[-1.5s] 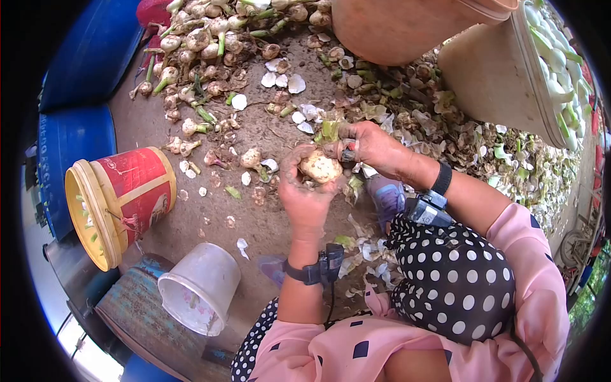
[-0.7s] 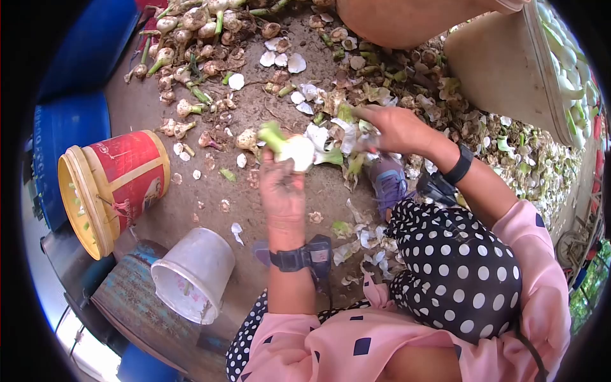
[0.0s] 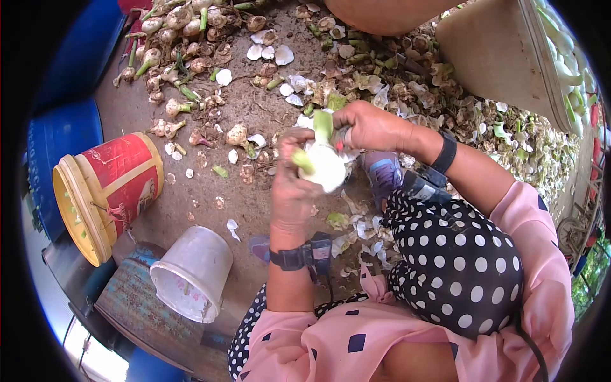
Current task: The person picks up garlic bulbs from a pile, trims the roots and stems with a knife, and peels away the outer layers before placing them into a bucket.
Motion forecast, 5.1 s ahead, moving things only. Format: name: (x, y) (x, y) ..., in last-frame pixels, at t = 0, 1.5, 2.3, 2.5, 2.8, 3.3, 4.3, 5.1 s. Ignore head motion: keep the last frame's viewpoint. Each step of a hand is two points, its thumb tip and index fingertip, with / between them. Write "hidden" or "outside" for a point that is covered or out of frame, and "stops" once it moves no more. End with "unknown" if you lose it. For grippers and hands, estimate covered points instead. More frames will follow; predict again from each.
garlic bulb with green stem: (238, 136) (254, 132) (322, 123) (312, 130) (310, 148) (293, 139) hidden hidden
garlic bulb with reddish stem: (198, 138) (198, 138) (198, 138) (198, 138) (198, 138) (198, 138) (198, 138) (313, 134)
left hand: (323, 178)/(310, 129) (249, 123)/(245, 121) (348, 133)/(307, 109) (283, 121)/(310, 107) (292, 118)/(322, 109) (304, 128)/(298, 126) (171, 153)/(164, 141) (335, 133)/(306, 119)
right hand: (338, 149)/(328, 140) (348, 123)/(319, 95) (339, 112)/(332, 107) (339, 119)/(333, 102) (340, 134)/(336, 130) (352, 115)/(342, 110) (376, 124)/(354, 103) (334, 110)/(316, 118)

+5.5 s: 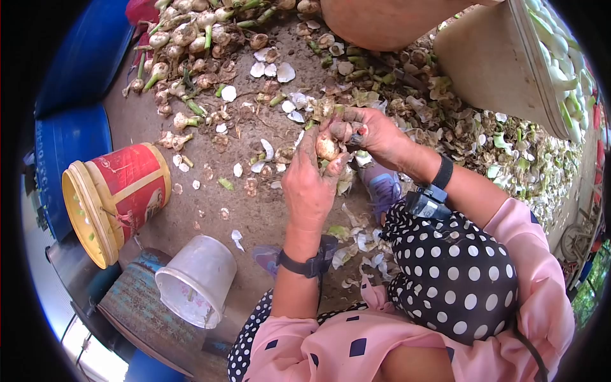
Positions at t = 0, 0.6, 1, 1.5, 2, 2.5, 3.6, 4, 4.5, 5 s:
garlic bulb with reddish stem: (327, 145) (319, 142) (320, 156) (304, 153) (285, 166) (238, 162) hidden hidden hidden hidden
garlic bulb with green stem: hidden hidden hidden hidden hidden hidden hidden (317, 135) (320, 150) (324, 153)
garlic bulb with thick green stem: (181, 121) (181, 121) (181, 121) (181, 121) (181, 121) (181, 121) (241, 106) (282, 118) stops
left hand: (348, 154)/(310, 127) (294, 136)/(327, 145) (293, 140)/(323, 147) (303, 153)/(294, 144) (252, 164)/(265, 152) (212, 181)/(197, 174) (238, 130)/(226, 115) (339, 149)/(304, 112) (297, 150)/(310, 136) (293, 143)/(303, 135)
right hand: (331, 124)/(323, 128) (330, 138)/(326, 134) (330, 146)/(330, 147) (324, 144)/(326, 133) (345, 128)/(325, 110) (328, 140)/(314, 127) (304, 109)/(301, 100) (324, 121)/(320, 116) (344, 152)/(334, 134) (346, 150)/(336, 150)

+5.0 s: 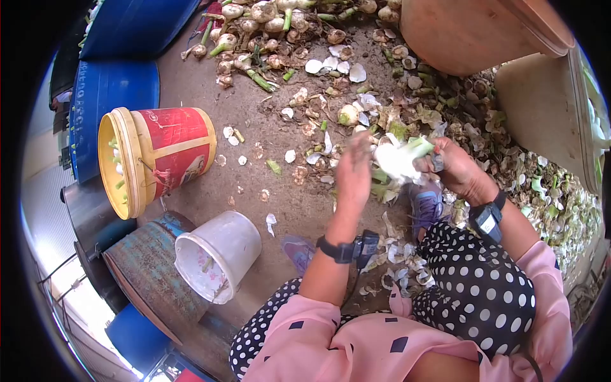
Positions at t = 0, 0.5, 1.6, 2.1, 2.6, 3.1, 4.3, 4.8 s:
garlic bulb with green stem: (393, 158) (380, 166) (332, 162) hidden hidden hidden hidden hidden
garlic bulb with thick green stem: (348, 116) (348, 116) (348, 116) (348, 114) (397, 141) (389, 148) (374, 160) (381, 157)
left hand: (368, 142)/(375, 136) (364, 153)/(369, 153) (316, 159)/(323, 150) (341, 119)/(337, 101) (399, 150)/(376, 118) (380, 151)/(381, 135) (358, 158)/(355, 147) (383, 168)/(377, 156)
right hand: (414, 161)/(405, 157) (426, 166)/(412, 158) (417, 177)/(414, 148) (536, 52)/(497, 17) (401, 138)/(400, 131) (410, 157)/(405, 143) (451, 119)/(438, 112) (414, 169)/(412, 156)

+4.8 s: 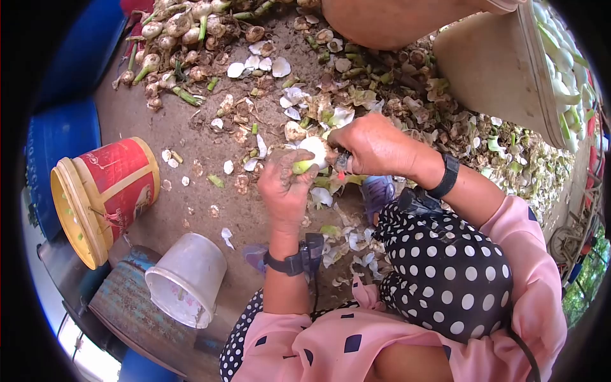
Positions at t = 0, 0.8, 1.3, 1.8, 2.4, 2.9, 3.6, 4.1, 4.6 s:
garlic bulb with short stem: (294, 131) (310, 137) (321, 142) (309, 144) (306, 146) (304, 141) (318, 158) outside hidden
left hand: (312, 167)/(304, 155) (286, 142)/(295, 118) (335, 150)/(307, 130) (287, 143)/(306, 125) (318, 139)/(303, 130) (296, 148)/(277, 135) (301, 164)/(283, 150) (255, 168)/(235, 149) (228, 161)/(208, 160)
right hand: (348, 160)/(343, 146) outside (327, 119)/(319, 121) (335, 143)/(330, 130) (338, 134)/(333, 120) (351, 124)/(349, 101) (345, 138)/(347, 133) (426, 16)/outside (380, 95)/(378, 83)

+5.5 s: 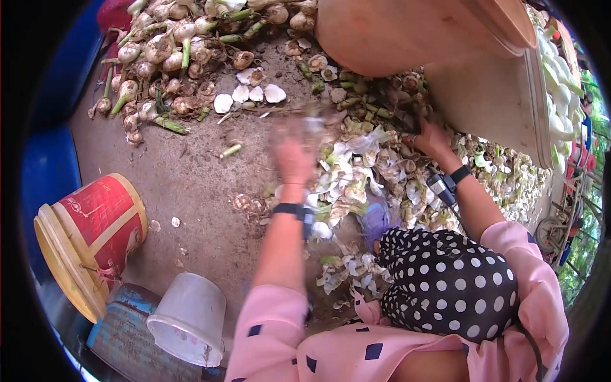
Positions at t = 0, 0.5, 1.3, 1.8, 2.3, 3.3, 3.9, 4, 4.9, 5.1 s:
long dark knife: hidden (446, 129) (402, 128) (491, 222) (477, 212) (411, 170) (451, 173) (453, 165) (317, 133) (360, 126)
left hand: (315, 134)/(294, 117) (254, 229)/(230, 224) (282, 240)/(270, 228) (398, 279)/(393, 271) (359, 296)/(357, 288) (322, 247)/(315, 232) (383, 261)/(377, 251) (359, 221)/(352, 223) (247, 161)/(250, 162) (158, 188)/(150, 189)
right hand: (416, 136)/(417, 117) (439, 162)/(445, 151) (401, 161)/(402, 155) (471, 235)/(472, 233) (460, 226)/(460, 211) (418, 192)/(421, 174) (465, 196)/(453, 187) (467, 197)/(454, 178) (345, 167)/(343, 137) (378, 156)/(379, 144)

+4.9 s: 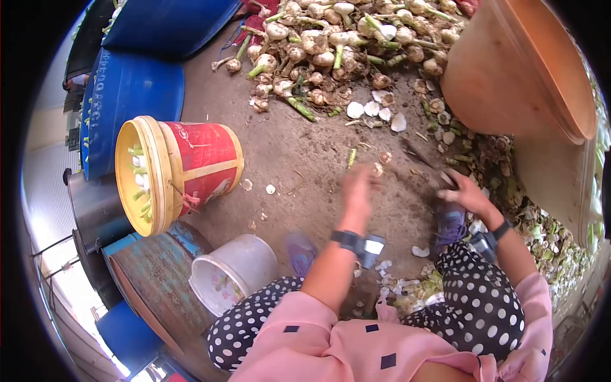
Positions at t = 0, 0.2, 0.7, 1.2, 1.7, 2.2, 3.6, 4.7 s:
long dark knife: (428, 163) (457, 169) (442, 154) (441, 147) (471, 136) (441, 177) (452, 165) (463, 161)
garlic bulb with green stem: hidden hidden hidden (402, 174) (446, 172) (428, 164) hidden hidden
garlic bulb with thin green stem: hidden hidden hidden (344, 131) (344, 131) (344, 131) (434, 189) (441, 179)
left hand: (368, 164)/(370, 166) (265, 155)/(256, 153) (301, 114)/(286, 106) (396, 167)/(396, 159) (445, 174)/(447, 155) (427, 176)/(431, 165) (434, 179)/(437, 173) (433, 187)/(446, 164)
right hand: (441, 195)/(444, 173) (464, 197)/(466, 188) (456, 178)/(457, 164) (454, 186)/(456, 164) (468, 173)/(463, 168) (471, 184)/(473, 173) (462, 182)/(460, 170) (473, 174)/(472, 159)

